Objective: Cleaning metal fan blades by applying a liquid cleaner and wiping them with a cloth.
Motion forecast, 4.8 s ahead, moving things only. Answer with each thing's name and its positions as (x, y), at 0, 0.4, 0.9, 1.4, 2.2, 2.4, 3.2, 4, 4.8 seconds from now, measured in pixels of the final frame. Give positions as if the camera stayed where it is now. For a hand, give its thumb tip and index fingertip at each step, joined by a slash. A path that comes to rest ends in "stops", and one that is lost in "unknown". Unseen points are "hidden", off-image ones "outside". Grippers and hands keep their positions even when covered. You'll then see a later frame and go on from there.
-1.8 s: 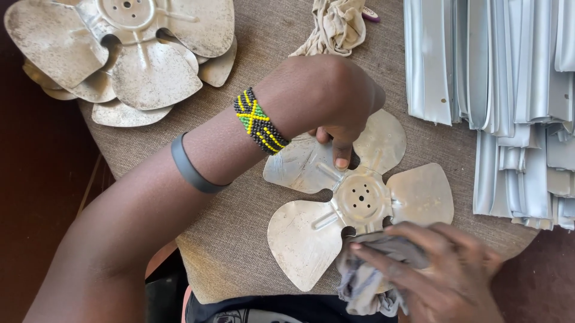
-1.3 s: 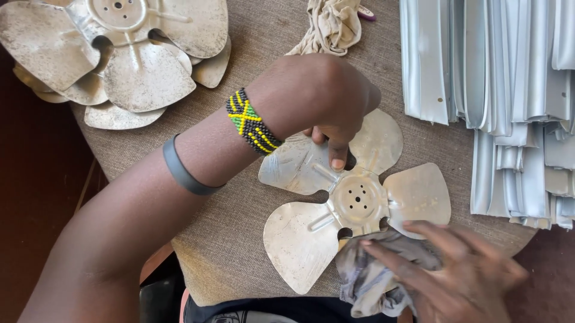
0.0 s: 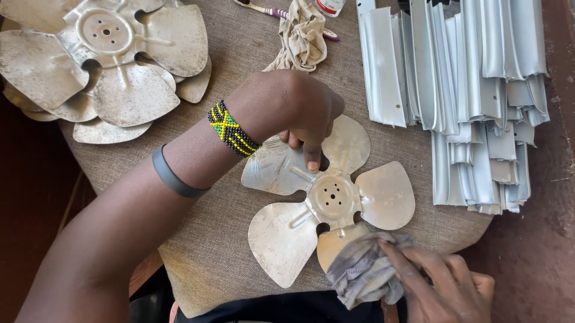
grey cloth: (367, 269) (478, 298) (391, 261) (391, 259) (397, 271) (423, 294) (398, 256) (383, 260) (369, 260)
left hand: (310, 172)/(315, 144) (311, 173)/(315, 141) (308, 174)/(312, 144) (308, 175)/(309, 146) (307, 173)/(300, 147) (307, 169)/(300, 143) (311, 173)/(304, 146) (311, 174)/(307, 145) (306, 173)/(317, 135)
right hand: (411, 269)/(385, 240) (498, 292)/(478, 251) (386, 310)/(374, 267) outside/(369, 261) (392, 312)/(378, 281) (433, 308)/(420, 243) (371, 294)/(378, 270) (374, 283)/(360, 273) (392, 260)/(386, 232)

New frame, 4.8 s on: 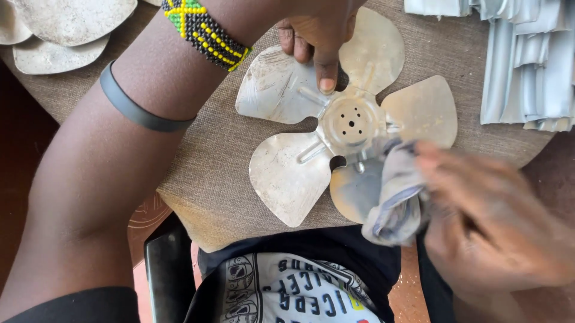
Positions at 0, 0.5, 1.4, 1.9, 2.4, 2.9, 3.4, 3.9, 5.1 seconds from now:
five-blade metal fan: (351, 124) (348, 124) (350, 117) (349, 121) (348, 123) (353, 121) (357, 123) (351, 117) (344, 70)
grey cloth: (397, 191) (380, 175) (380, 175) (405, 203) (383, 171) (475, 175) (486, 171) (511, 113) (375, 140)
left hand: (317, 96)/(330, 41) (319, 93)/(337, 25) (326, 89)/(323, 47) (321, 92)/(324, 50) (320, 94)/(324, 53) (333, 90)/(316, 53) (315, 135)/(385, 103) (320, 140)/(379, 92) (349, 119)/(389, 34)
right hand: (426, 189)/(426, 156) outside outside/(266, 237) (422, 254)/(393, 203) (377, 200)/(359, 183) (471, 205)/(456, 193) (522, 178)/(502, 153) outside (368, 177)/(357, 134)

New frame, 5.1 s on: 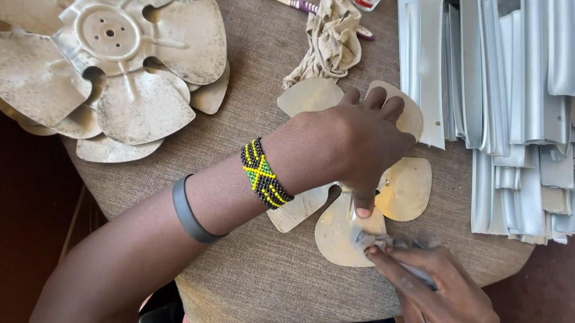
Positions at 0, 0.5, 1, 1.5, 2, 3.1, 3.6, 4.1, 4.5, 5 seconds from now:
five-blade metal fan: (358, 175) (357, 173) (357, 173) (355, 169) (358, 163) (358, 162) (356, 166) stops
grey cloth: (386, 249) (393, 247) (392, 244) (362, 208) (345, 230) (341, 231) (347, 255) (368, 256) (363, 243) (354, 235)
left hand: (361, 220)/(396, 151) (357, 213)/(386, 156) (359, 209)/(387, 161) (354, 184)/(388, 156) (353, 182)/(387, 158) (352, 180)/(383, 158) stops
right hand: (383, 290)/(374, 248) (395, 262)/(385, 241) (388, 251)/(378, 233) (373, 226)/(342, 196) (365, 253)/(327, 220) (366, 264)/(321, 235) (372, 287)/(327, 255) (374, 287)/(334, 262) (357, 284)/(319, 254) (330, 291)/(314, 245)

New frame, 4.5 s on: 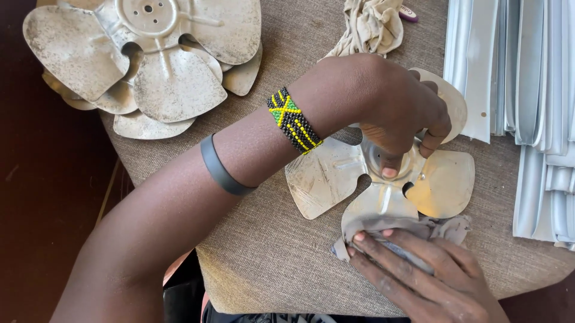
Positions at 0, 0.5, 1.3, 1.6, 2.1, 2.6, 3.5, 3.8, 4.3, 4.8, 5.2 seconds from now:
grey cloth: (397, 239) (386, 230) (351, 235) (345, 243) (347, 230) (342, 217) (372, 247) (373, 229) (379, 234) (352, 251) (349, 252)
left hand: (383, 174)/(419, 153) (385, 176)/(417, 155) (387, 179)/(423, 152) (387, 176)/(420, 155) (385, 174)/(421, 154) (387, 173)/(424, 153) (389, 171)/(422, 154) (388, 162)/(430, 151) (387, 170)/(422, 154) (384, 174)/(422, 156) (384, 176)/(417, 156)
right hand: (389, 280)/(349, 247) (357, 285)/(345, 237) (360, 269)/(365, 229) (343, 287)/(350, 238) (391, 275)/(357, 237) (394, 267)/(353, 227) (404, 314)/(387, 263) (428, 289)/(390, 241) (418, 305)/(388, 251) (393, 296)/(362, 262) (424, 279)/(363, 257)

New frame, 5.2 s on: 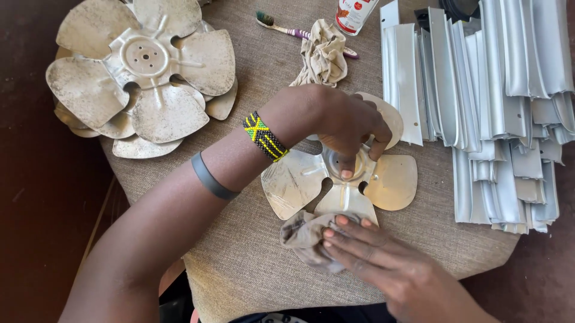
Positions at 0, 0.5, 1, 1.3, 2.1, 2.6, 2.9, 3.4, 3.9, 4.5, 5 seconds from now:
five-blade metal fan: (348, 162) (347, 160) (348, 162) (347, 161) (348, 159) (350, 166) (345, 159) (334, 167) stops
grey cloth: (316, 239) (331, 214) (315, 229) (310, 234) (312, 237) (341, 242) (387, 223) (366, 224) (340, 257) (310, 243) (319, 232)
left hand: (342, 175)/(369, 158) (342, 174)/(370, 157) (345, 172)/(371, 156) (344, 172)/(370, 157) (344, 175)/(371, 158) (348, 179)/(375, 158) (378, 162)/(360, 141) (348, 178)/(331, 146) (343, 182)/(347, 135) (342, 179)/(342, 133) (345, 179)/(348, 131)
right hand: (381, 256)/(327, 239) (380, 255)/(340, 228) (353, 263)/(321, 233) (348, 260)/(313, 238) (349, 266)/(320, 242) (377, 281)/(357, 251) (427, 270)/(397, 240) (418, 245)/(371, 222) (361, 297)/(339, 263) (330, 282)/(307, 247) (329, 292)/(313, 238)

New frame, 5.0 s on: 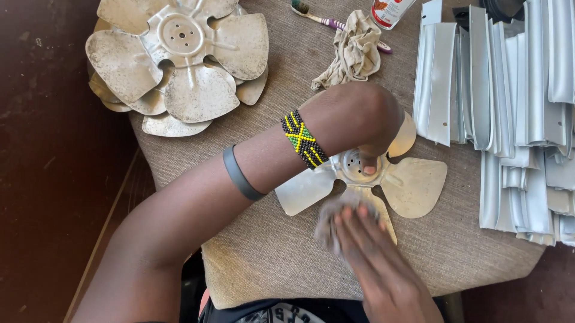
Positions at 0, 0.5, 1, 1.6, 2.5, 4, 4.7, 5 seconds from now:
grey cloth: (341, 226) (348, 218) (348, 236) (336, 226) (348, 235) (369, 249) (378, 215) (376, 231)
left hand: (369, 176)/(373, 128) (374, 170)/(382, 137) (369, 179)/(373, 138) (369, 172)/(353, 159) (373, 177)/(350, 160) (372, 171)/(349, 156) (361, 170)/(356, 143) (371, 176)/(353, 149)
right hand: (350, 286)/(335, 231) (355, 283)/(343, 228) (352, 274)/(341, 238) (349, 267)/(330, 229) (403, 266)/(391, 218) (352, 289)/(355, 243) (328, 261)/(352, 199) (327, 277)/(351, 217)

